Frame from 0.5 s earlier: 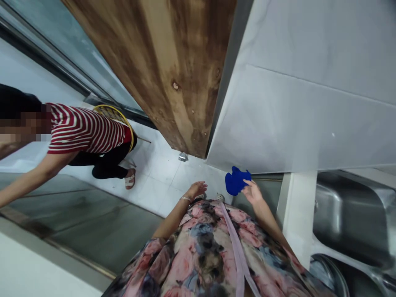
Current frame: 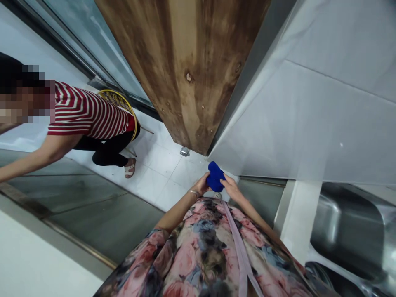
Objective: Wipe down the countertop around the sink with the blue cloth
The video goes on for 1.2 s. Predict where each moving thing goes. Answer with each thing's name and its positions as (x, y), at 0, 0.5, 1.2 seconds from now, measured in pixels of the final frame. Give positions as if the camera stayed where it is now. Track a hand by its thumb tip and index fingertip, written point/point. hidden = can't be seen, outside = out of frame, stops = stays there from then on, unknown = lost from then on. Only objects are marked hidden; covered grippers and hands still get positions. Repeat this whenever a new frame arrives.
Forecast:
blue cloth: (215, 177) (222, 179) (240, 182)
right hand: (219, 180)/(214, 177) (229, 181)/(228, 178) (253, 180)/(253, 174)

